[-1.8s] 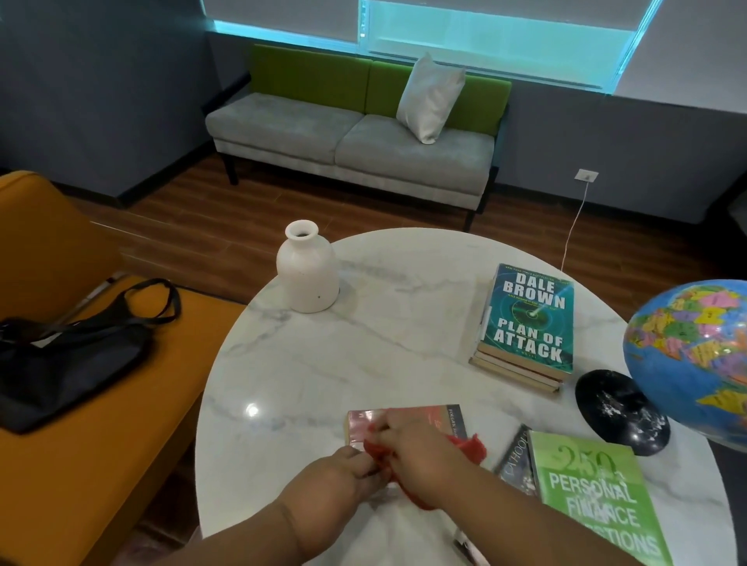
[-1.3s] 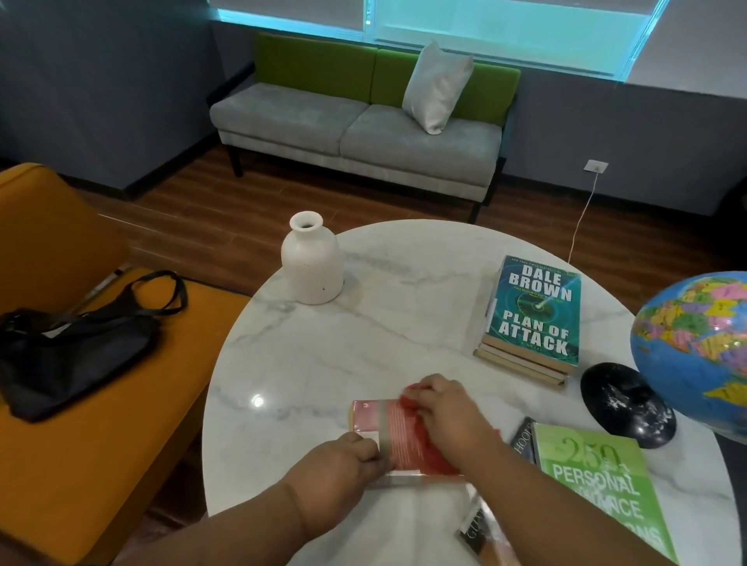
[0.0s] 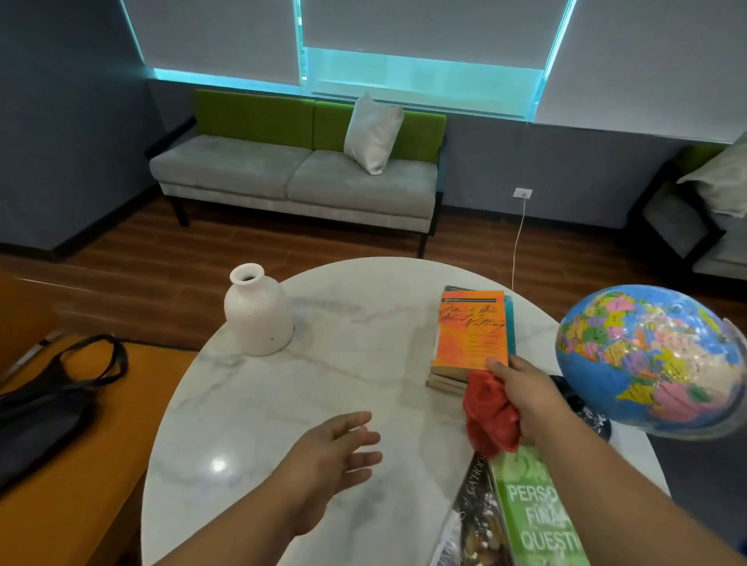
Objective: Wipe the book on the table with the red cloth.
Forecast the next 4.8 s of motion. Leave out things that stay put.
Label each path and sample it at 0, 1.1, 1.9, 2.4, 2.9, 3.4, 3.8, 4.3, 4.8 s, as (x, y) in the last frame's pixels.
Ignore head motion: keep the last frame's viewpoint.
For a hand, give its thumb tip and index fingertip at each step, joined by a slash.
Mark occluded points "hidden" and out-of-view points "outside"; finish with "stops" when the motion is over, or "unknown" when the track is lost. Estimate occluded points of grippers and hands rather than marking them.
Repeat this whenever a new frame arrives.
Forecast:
red cloth: (490, 414) (597, 531) outside outside (501, 554) (392, 527) (367, 535) (376, 532) (374, 544)
green Personal Finance Questions book: (542, 519) (542, 519) outside (546, 545) (413, 468) (329, 474) stops
left hand: (367, 432)/(370, 420) (381, 474)/(387, 467) outside (487, 563)/(488, 548) (378, 529)/(378, 492) (310, 550)/(300, 514) (311, 543)/(298, 506) stops
right hand: (486, 361)/(479, 357) (562, 462)/(550, 456) outside outside (469, 490)/(465, 489) (369, 481)/(375, 463) (350, 503)/(339, 495) (374, 510)/(355, 500) (363, 558)/(348, 528)

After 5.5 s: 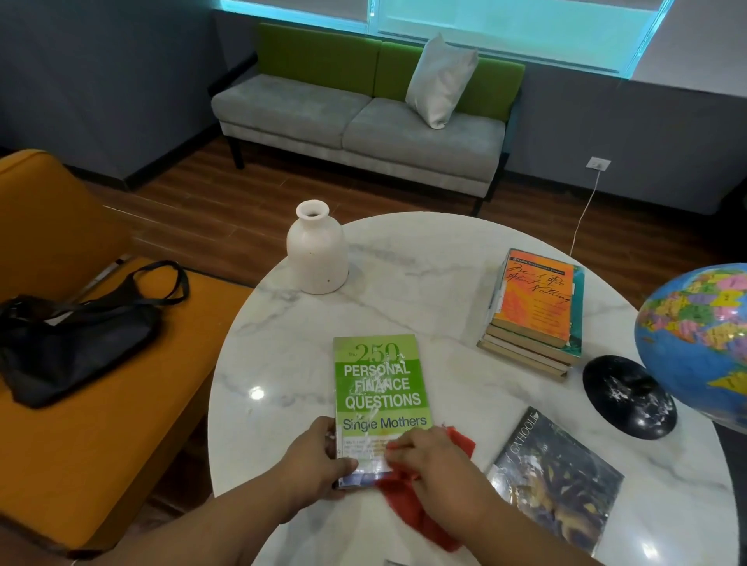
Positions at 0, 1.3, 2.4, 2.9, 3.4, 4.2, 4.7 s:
red cloth: (414, 496) (400, 490) (391, 474) (393, 476) (386, 478) (393, 471) (399, 471)
left hand: (353, 465)/(345, 433) (351, 468)/(346, 435) (355, 491)/(353, 435) (355, 492)/(353, 433) (354, 490)/(351, 433) (346, 482)/(348, 432) (345, 483)/(346, 432)
right hand: (401, 467)/(381, 453) (382, 466)/(366, 440) (376, 468)/(356, 445) (384, 463)/(354, 429) (378, 463)/(345, 432) (379, 450)/(357, 411) (394, 441)/(363, 408)

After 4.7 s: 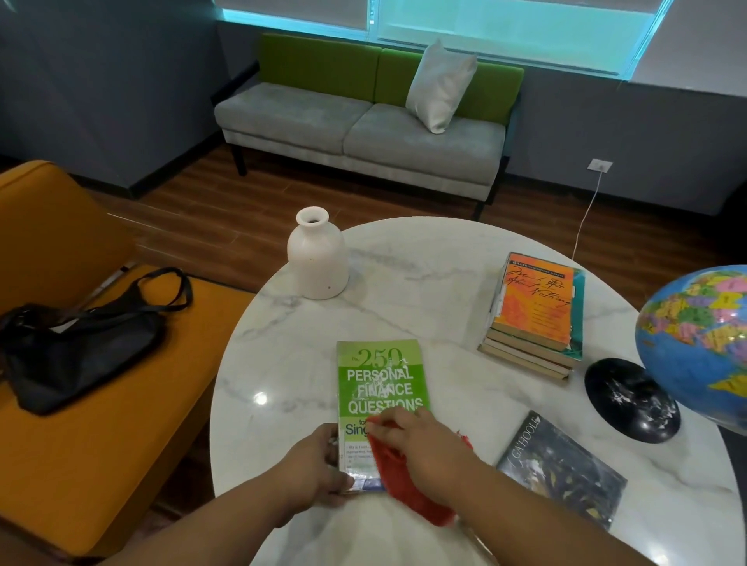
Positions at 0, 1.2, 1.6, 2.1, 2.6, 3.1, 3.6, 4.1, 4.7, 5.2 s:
red cloth: (400, 476) (419, 447) (411, 438) (405, 407) (447, 422) (402, 429) (413, 418) (412, 404) (414, 407) (403, 413)
right hand: (395, 446)/(364, 414) (418, 427)/(389, 390) (418, 426)/(383, 384) (426, 419)/(388, 376) (409, 439)/(368, 394) (391, 456)/(344, 416) (380, 448)/(340, 402) (369, 422)/(332, 391) (390, 440)/(348, 397) (411, 419)/(380, 376)

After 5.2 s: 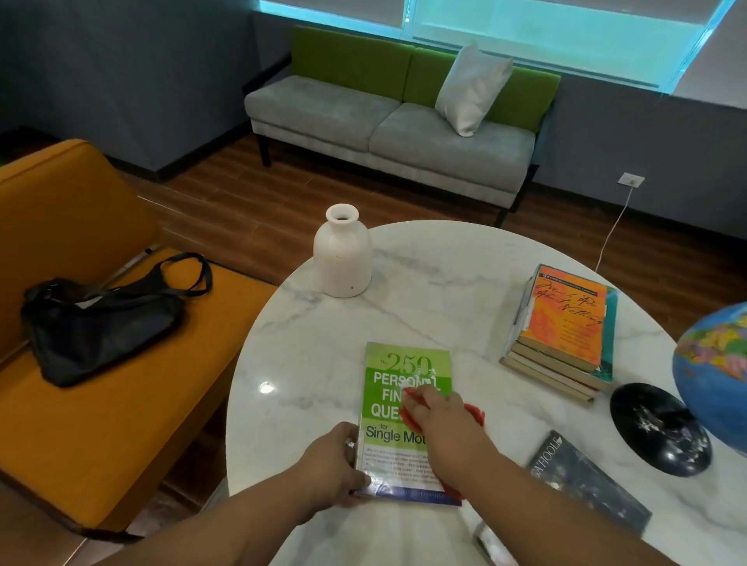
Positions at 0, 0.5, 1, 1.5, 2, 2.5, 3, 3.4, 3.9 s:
red cloth: (420, 420) (431, 421) (435, 418) (441, 408) (461, 426) (464, 426) (452, 429) (447, 442) (434, 441)
right hand: (428, 427)/(399, 381) (421, 421)/(404, 390) (446, 422)/(412, 386) (454, 413)/(420, 371) (452, 401)/(429, 368) (437, 382)/(432, 373) (442, 407)/(417, 367) (432, 396)/(424, 380) (428, 406)/(401, 373)

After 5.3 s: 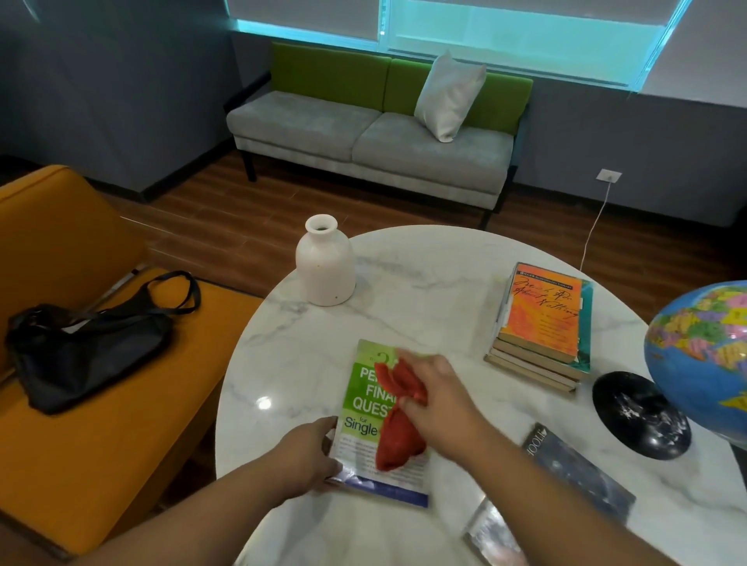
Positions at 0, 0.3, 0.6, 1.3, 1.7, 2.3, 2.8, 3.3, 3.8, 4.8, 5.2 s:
red cloth: (399, 422) (376, 463) (367, 439) (393, 366) (368, 375) (409, 397) (429, 397) (391, 379) (422, 376) (423, 408) (430, 399)
green Personal Finance Questions book: (385, 422) (385, 414) (380, 412) (373, 411) (374, 410) (373, 408) (378, 410) (376, 406) (380, 426) (370, 396) (371, 398)
left hand: (336, 468)/(350, 427) (331, 458)/(350, 409) (318, 431)/(341, 391) (312, 432)/(336, 395) (314, 428)/(336, 392) (304, 429)/(338, 394) (324, 439)/(332, 413) (338, 401)/(341, 394) (341, 397)/(345, 391) (311, 433)/(327, 428) (303, 439)/(327, 438)
right hand: (403, 397)/(394, 347) (369, 465)/(351, 422) (347, 468)/(353, 416) (384, 371)/(381, 346) (364, 385)/(356, 361) (399, 402)/(396, 372) (423, 398)/(425, 369) (392, 385)/(380, 348) (420, 381)/(413, 346) (427, 398)/(423, 376) (425, 404)/(423, 375)

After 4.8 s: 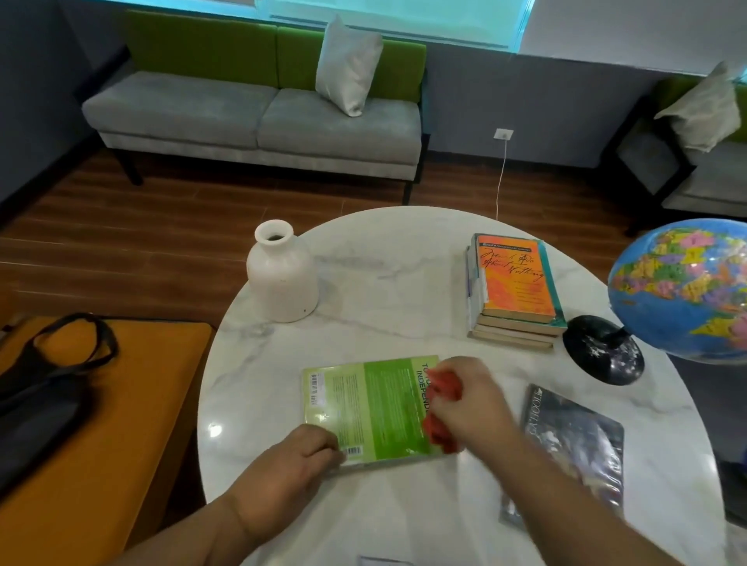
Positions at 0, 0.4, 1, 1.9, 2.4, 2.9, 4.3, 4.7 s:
red cloth: (441, 408) (434, 392) (346, 423) (421, 386) (453, 429) (480, 415) (544, 359) (538, 358)
green Personal Finance Questions book: (378, 410) (379, 411) (377, 403) (371, 412) (376, 406) (372, 357) (525, 259) (526, 260)
left hand: (326, 471)/(342, 459) (319, 480)/(344, 469) (321, 491)/(346, 475) (320, 486)/(341, 473) (316, 474)/(344, 450) (319, 310)/(337, 306) (480, 298)/(495, 278) (484, 301)/(492, 276)
right hand: (442, 397)/(432, 376) (433, 400)/(419, 369) (354, 441)/(320, 404) (415, 400)/(400, 365) (466, 422)/(429, 401) (470, 367)/(462, 368) (570, 299)/(564, 285) (565, 302)/(565, 287)

